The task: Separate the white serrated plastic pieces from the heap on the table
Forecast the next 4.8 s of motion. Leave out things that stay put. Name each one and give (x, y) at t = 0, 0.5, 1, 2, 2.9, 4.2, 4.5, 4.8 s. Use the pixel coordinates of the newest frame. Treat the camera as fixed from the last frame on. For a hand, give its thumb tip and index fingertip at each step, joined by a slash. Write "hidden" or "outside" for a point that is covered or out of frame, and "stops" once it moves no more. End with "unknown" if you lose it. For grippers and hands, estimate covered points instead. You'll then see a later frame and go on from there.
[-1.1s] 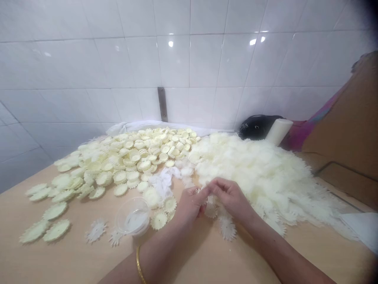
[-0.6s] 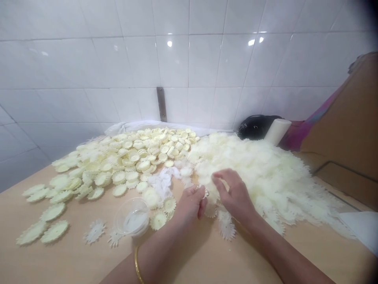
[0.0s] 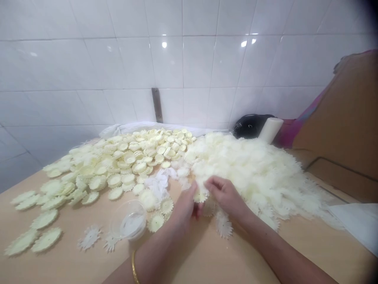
left hand: (195, 179)/(203, 196) (204, 184)/(205, 195) (209, 195)/(206, 192) (205, 187)/(205, 194) (200, 182)/(199, 193) (207, 189)/(205, 195) (211, 193)/(206, 200) (210, 187)/(205, 194)
right hand: (206, 182)/(211, 193) (218, 174)/(219, 173) (213, 178)/(211, 184) (210, 179)/(208, 189) (206, 183)/(209, 189) (208, 182)/(203, 186) (204, 189)/(203, 197) (220, 170)/(227, 185)

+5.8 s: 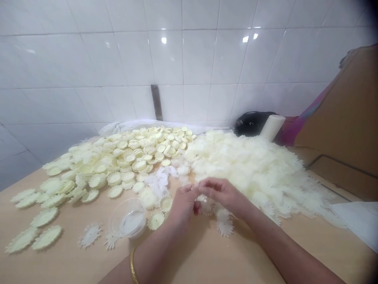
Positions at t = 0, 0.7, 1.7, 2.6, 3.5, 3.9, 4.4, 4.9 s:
stack of white serrated plastic pieces: (199, 193) (202, 188) (199, 186) (200, 189) (206, 187) stops
left hand: (204, 184)/(201, 194) (208, 188)/(201, 196) (196, 182)/(194, 185) (202, 185)/(199, 185) (206, 185)/(201, 188) (205, 188)/(198, 188) (204, 182)/(202, 191) (206, 187)/(205, 190)
right hand: (202, 190)/(199, 195) (204, 187)/(201, 183) (217, 170)/(223, 182) (215, 174)/(218, 181) (207, 180)/(213, 186) (222, 170)/(224, 170) (204, 189)/(210, 191) (206, 185)/(210, 192)

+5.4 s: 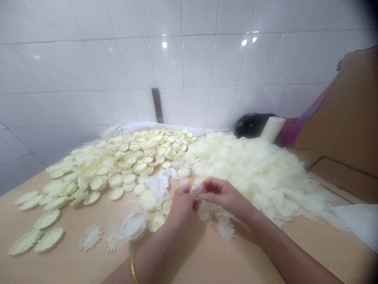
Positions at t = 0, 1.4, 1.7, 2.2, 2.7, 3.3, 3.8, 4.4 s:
stack of white serrated plastic pieces: (199, 189) (202, 190) (201, 189) (202, 192) (206, 188) (207, 191) (205, 191) (202, 190)
left hand: (204, 185)/(195, 198) (205, 188)/(199, 197) (202, 184)/(198, 197) (203, 183)/(201, 191) (205, 188)/(199, 192) (206, 189)/(200, 192) (206, 188)/(198, 194) (200, 185)/(195, 191)
right hand: (202, 196)/(202, 194) (219, 173)/(220, 179) (206, 184)/(204, 181) (204, 189)/(202, 186) (212, 181)/(213, 189) (212, 182)/(211, 189) (203, 191)/(208, 196) (219, 171)/(225, 178)

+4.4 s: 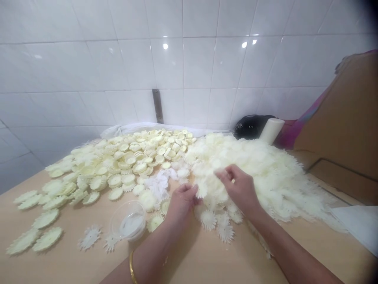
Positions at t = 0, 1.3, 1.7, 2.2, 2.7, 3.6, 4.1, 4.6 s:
left hand: (199, 185)/(194, 191) (202, 188)/(199, 194) (205, 191)/(204, 195) (205, 189)/(203, 195) (204, 188)/(203, 195) (206, 190)/(201, 197) (205, 191)/(196, 199) (204, 190)/(198, 194)
right hand: (218, 172)/(224, 178) (225, 169)/(222, 176) (209, 181)/(207, 184) (207, 184)/(214, 193) (205, 186)/(215, 193) (205, 184)/(208, 186) (205, 187)/(210, 195) (210, 181)/(212, 190)

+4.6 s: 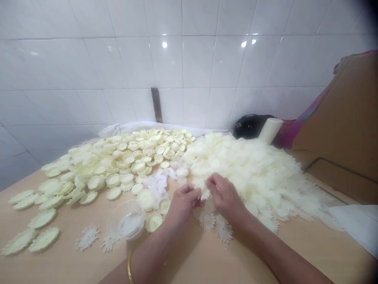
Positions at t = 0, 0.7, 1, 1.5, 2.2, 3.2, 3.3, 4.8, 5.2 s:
stack of cream serrated plastic pieces: hidden hidden hidden hidden hidden hidden hidden (169, 224) (192, 195)
stack of cream serrated plastic pieces: hidden hidden hidden hidden hidden hidden hidden (162, 246) (182, 223)
left hand: (203, 189)/(197, 194) (203, 188)/(197, 192) (198, 184)/(192, 192) (198, 186)/(194, 194) (203, 189)/(202, 195) (201, 177)/(201, 178) (202, 177)/(203, 176) outside/(169, 276) (185, 229)/(190, 218)
right hand: (209, 181)/(211, 190) (204, 188)/(203, 193) (207, 186)/(206, 194) (223, 172)/(224, 179) (222, 169)/(225, 178) (207, 187)/(202, 173) (208, 183)/(203, 170) (173, 215)/(177, 216) (197, 189)/(196, 194)

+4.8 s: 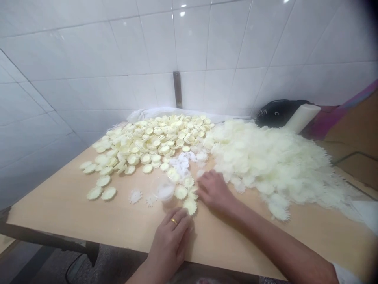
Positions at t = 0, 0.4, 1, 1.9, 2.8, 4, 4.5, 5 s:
stack of cream serrated plastic pieces: (193, 193) (213, 174) (220, 167) (216, 171) (212, 166) (212, 170) (215, 172) (212, 175)
stack of cream serrated plastic pieces: (190, 206) (205, 193) hidden hidden (206, 193) stops
left hand: (187, 229)/(196, 224) (208, 197)/(211, 190) (217, 167)/(216, 164) (215, 170)/(217, 174) (212, 163)/(213, 163) (216, 167)/(213, 169) (217, 166)/(215, 174) (215, 164)/(218, 175)
right hand: (197, 187)/(199, 189) (217, 169)/(216, 174) (224, 161)/(226, 162) (219, 169)/(221, 175) (218, 167)/(215, 167) (227, 166)/(221, 165) (220, 167)/(213, 166) (219, 169)/(215, 174)

